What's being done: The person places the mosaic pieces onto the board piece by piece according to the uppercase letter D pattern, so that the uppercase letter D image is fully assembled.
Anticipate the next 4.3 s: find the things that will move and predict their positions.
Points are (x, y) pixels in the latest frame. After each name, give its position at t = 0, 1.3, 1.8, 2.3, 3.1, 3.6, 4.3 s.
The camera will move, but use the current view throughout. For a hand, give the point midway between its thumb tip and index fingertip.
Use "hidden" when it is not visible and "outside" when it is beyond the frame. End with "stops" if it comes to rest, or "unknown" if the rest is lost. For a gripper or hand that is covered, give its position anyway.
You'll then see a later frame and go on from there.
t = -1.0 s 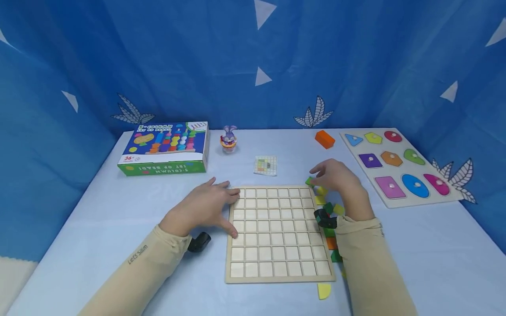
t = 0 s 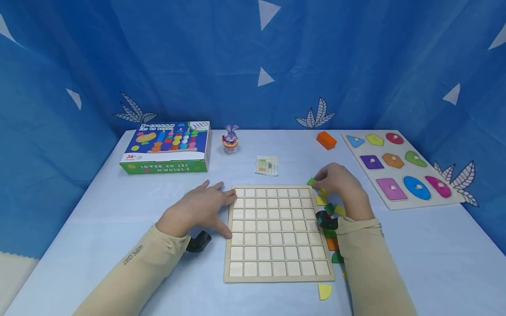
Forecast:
light green square tile: (312, 182) (276, 187) (258, 203) (253, 204) stops
right hand: (316, 185) (278, 186) (258, 202) (253, 204) (251, 202) (250, 206) (265, 195)

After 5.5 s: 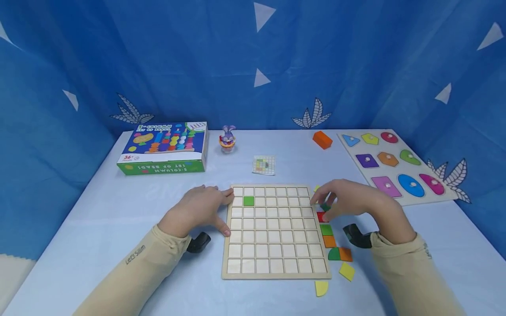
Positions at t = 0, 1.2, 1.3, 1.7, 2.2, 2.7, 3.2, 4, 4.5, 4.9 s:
light green square tile: (327, 229) (326, 232) (327, 232) (326, 231) (310, 200) (290, 183) (277, 182) (262, 200) stops
right hand: (316, 215) (328, 237) (328, 237) (327, 233) (313, 200) (293, 183) (278, 184) (262, 201) stops

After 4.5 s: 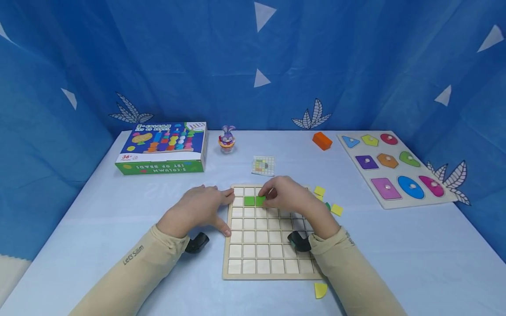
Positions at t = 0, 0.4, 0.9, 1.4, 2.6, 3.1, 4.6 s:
yellow square tile: (319, 190) (319, 190) (319, 190) (319, 190) (319, 190) (320, 189) (312, 183)
right hand: (260, 204) (261, 204) (262, 204) (284, 191) (317, 188) (320, 190) (312, 183)

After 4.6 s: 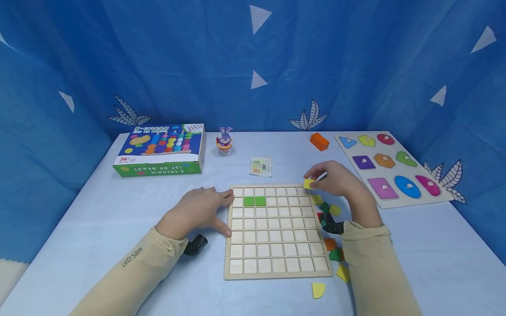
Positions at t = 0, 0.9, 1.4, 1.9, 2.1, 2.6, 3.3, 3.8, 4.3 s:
yellow square tile: (308, 183) (286, 192) (275, 199) stops
right hand: (309, 184) (286, 193) (275, 200) (272, 202) (271, 205) (271, 204) (286, 194) (305, 192) (315, 197)

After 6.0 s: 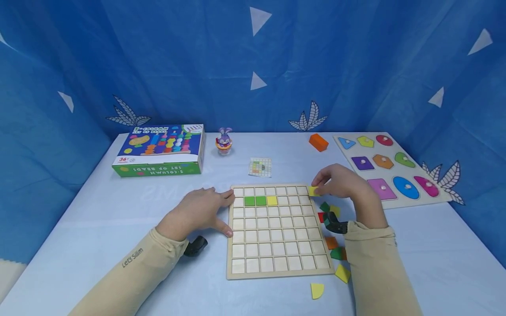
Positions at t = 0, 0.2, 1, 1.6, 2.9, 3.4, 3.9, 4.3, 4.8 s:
yellow square tile: (312, 190) (303, 190) (270, 203) (253, 210) stops
right hand: (314, 192) (304, 191) (272, 203) (253, 211) (250, 216) (251, 216) (275, 203) (307, 200) (331, 210)

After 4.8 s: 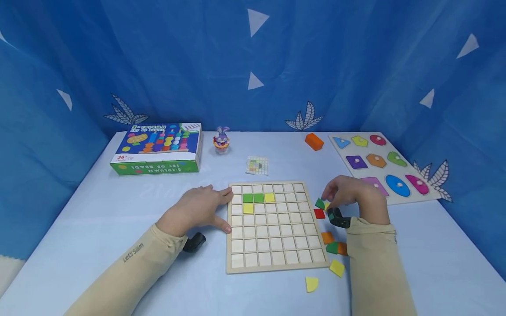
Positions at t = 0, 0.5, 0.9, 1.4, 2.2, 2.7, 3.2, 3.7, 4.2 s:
yellow square tile: (329, 207) (328, 204) (328, 201) (288, 200) (250, 218) stops
right hand: (326, 207) (330, 209) (327, 202) (288, 200) (249, 219) (247, 223) (246, 224) (252, 216) (279, 202)

